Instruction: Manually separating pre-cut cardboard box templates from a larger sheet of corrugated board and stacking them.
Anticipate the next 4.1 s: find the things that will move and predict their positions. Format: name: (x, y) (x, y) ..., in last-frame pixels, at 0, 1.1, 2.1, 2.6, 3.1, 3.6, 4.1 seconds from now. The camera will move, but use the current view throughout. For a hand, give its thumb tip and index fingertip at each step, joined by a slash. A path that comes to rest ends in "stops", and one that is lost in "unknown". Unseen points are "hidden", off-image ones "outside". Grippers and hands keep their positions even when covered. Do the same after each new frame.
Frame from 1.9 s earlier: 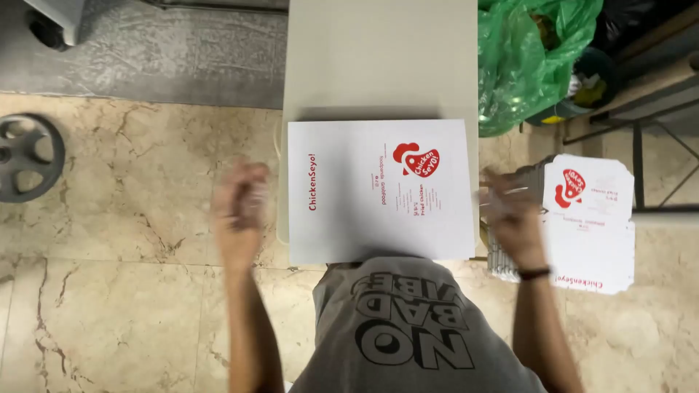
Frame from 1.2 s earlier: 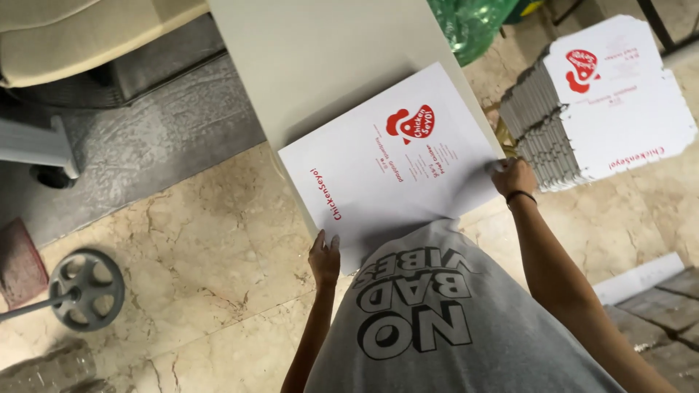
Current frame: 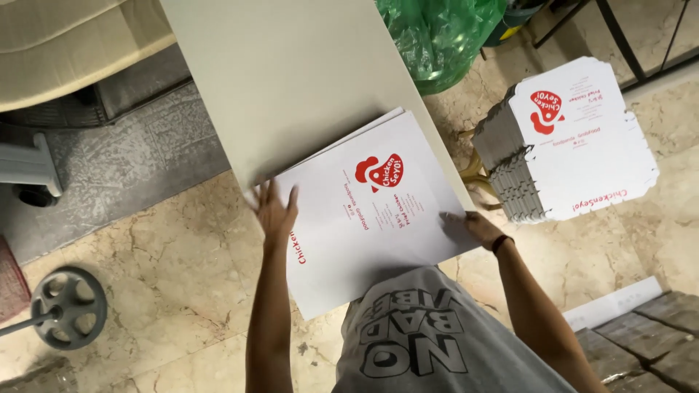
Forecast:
white printed box template: (371, 210) (370, 211) (369, 214) (353, 206) (356, 203) (355, 208) (365, 208)
left hand: (298, 186)/(272, 175) (379, 130)/(361, 142) (297, 172)/(275, 167) (421, 188)/(430, 170) (413, 208)/(418, 168) (396, 221)/(384, 191) (412, 191)/(413, 168)
right hand: (453, 226)/(449, 217) (457, 241)/(454, 243) (451, 227)/(451, 231) (451, 240)/(455, 239) (410, 149)/(409, 150) (382, 160)/(375, 160) (381, 157)/(391, 156)

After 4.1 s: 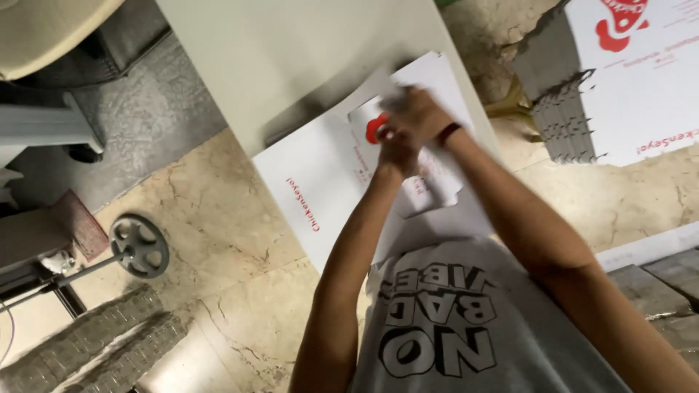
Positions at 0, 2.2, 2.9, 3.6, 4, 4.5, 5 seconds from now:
white printed box template: (366, 175) (355, 190) (357, 196) (344, 203) (352, 197) (347, 197) (341, 203)
left hand: (423, 149)/(425, 121) (388, 226)/(415, 193) (339, 251)/(370, 240) (326, 247)/(370, 239) (327, 261)/(346, 227) (317, 245)/(351, 224) (315, 247)/(345, 214)
right hand: (380, 114)/(395, 108) (412, 275)/(411, 259) (370, 257)/(380, 255) (360, 272)/(363, 267) (337, 275)/(341, 275) (321, 284)/(324, 273) (283, 291)/(293, 281)

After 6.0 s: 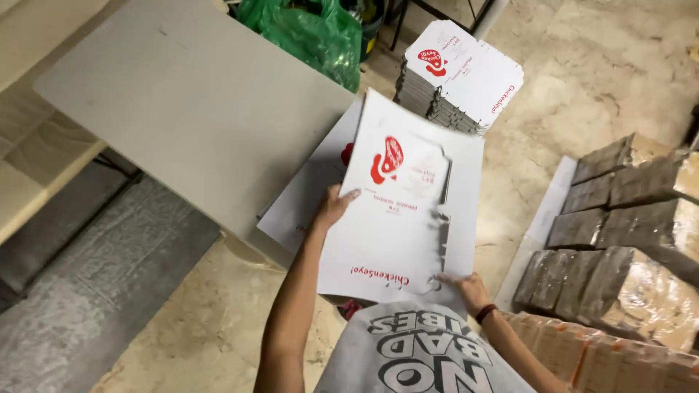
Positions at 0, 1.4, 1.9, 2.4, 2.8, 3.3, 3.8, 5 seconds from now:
white printed box template: (388, 207) (381, 209) (372, 209) (371, 203) (370, 205) (370, 208) stops
left hand: (369, 194)/(358, 195) (458, 210)/(443, 176) (449, 209)/(425, 179) (456, 204)/(423, 176) (442, 211)/(419, 178) (446, 213)/(421, 177) (437, 217)/(426, 182) (349, 309)/(333, 308)
right hand: (437, 278)/(443, 275) (451, 192)/(460, 192) (431, 201)/(438, 206) (447, 215)/(445, 216) (460, 218)/(453, 216) (451, 199)/(460, 223) (446, 209)/(452, 221) (435, 220)/(440, 237)

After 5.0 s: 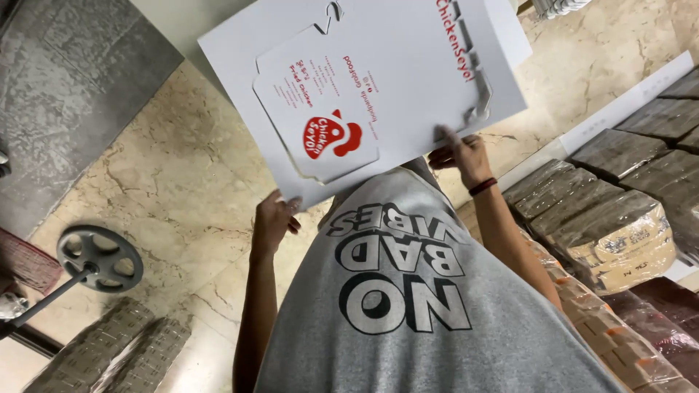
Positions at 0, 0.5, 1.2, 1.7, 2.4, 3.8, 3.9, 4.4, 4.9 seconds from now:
white printed box template: (366, 87) (374, 88) (382, 89) (375, 92) (377, 86) (378, 83) stops
white cardboard border frame: (363, 87) (368, 87) (383, 86) (369, 90) (374, 90) (403, 86) (407, 83) (395, 70) (343, 14)
left hand: (300, 201)/(288, 190) (418, 136)/(439, 106) (411, 125)/(449, 101) (394, 145)/(414, 94) (410, 96)/(429, 83) (326, 171)/(288, 171) (329, 169)/(290, 170) (313, 164)/(268, 170) (279, 131)/(235, 137)
right hand: (439, 126)/(436, 147) (450, 118)/(445, 139) (457, 121)/(448, 146) (413, 146)/(417, 157) (413, 151)/(404, 168) (465, 28)/(482, 11) (463, 27)/(478, 12) (465, 21)/outside outside

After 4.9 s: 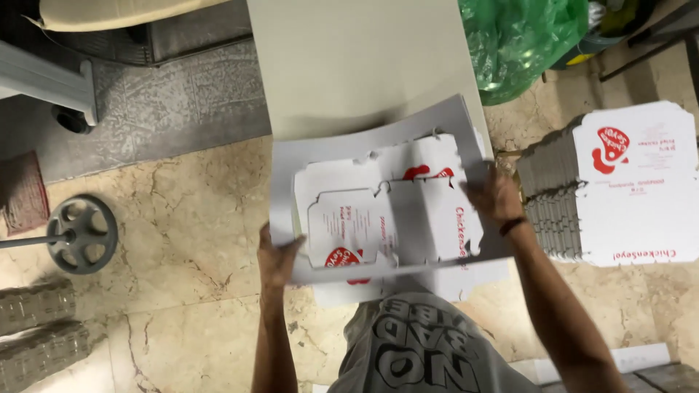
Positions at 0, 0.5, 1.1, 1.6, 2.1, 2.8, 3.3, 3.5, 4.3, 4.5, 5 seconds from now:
white printed box template: (391, 229) (391, 229) (391, 229) (391, 229) (391, 229) (384, 234) (371, 251) (401, 243) (642, 173) (626, 179) (623, 181)
white cardboard border frame: (384, 196) (356, 47) (355, 68) stops
left hand: (305, 234)/(272, 219) (286, 92)/(255, 81) (305, 144)/(318, 120) (306, 152)/(322, 122) (311, 144)/(323, 124) (325, 255)/(299, 245) (292, 276)/(302, 256) (319, 247)/(327, 224) (626, 103)/(637, 82) (617, 119)/(603, 90) (631, 125)/(602, 108)
right hand: (462, 188)/(486, 163) (435, 27)/(449, 17) (437, 111)/(437, 97) (435, 114)/(436, 110) (436, 113)/(437, 109) (452, 252)/(461, 227) (445, 249)/(447, 249) (485, 257)/(485, 245) (666, 247)/(665, 259) (652, 243)/(636, 260) (640, 232)/(623, 248)

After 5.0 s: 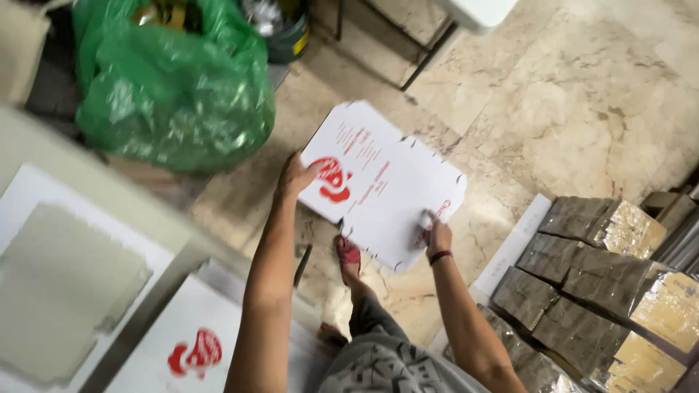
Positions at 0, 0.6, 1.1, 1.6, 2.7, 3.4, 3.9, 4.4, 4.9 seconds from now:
white printed cardboard sheet: (202, 355) (202, 355) (222, 363) (224, 356) (219, 364) (217, 367) (215, 367) (206, 374) outside
left hand: (328, 164)/(303, 152) (215, 392)/outside outside outside outside outside outside outside outside
right hand: (427, 210)/(431, 222) (357, 325)/(362, 317) (322, 344)/(326, 335) (316, 354)/(324, 339) (311, 358)/(318, 345) stops

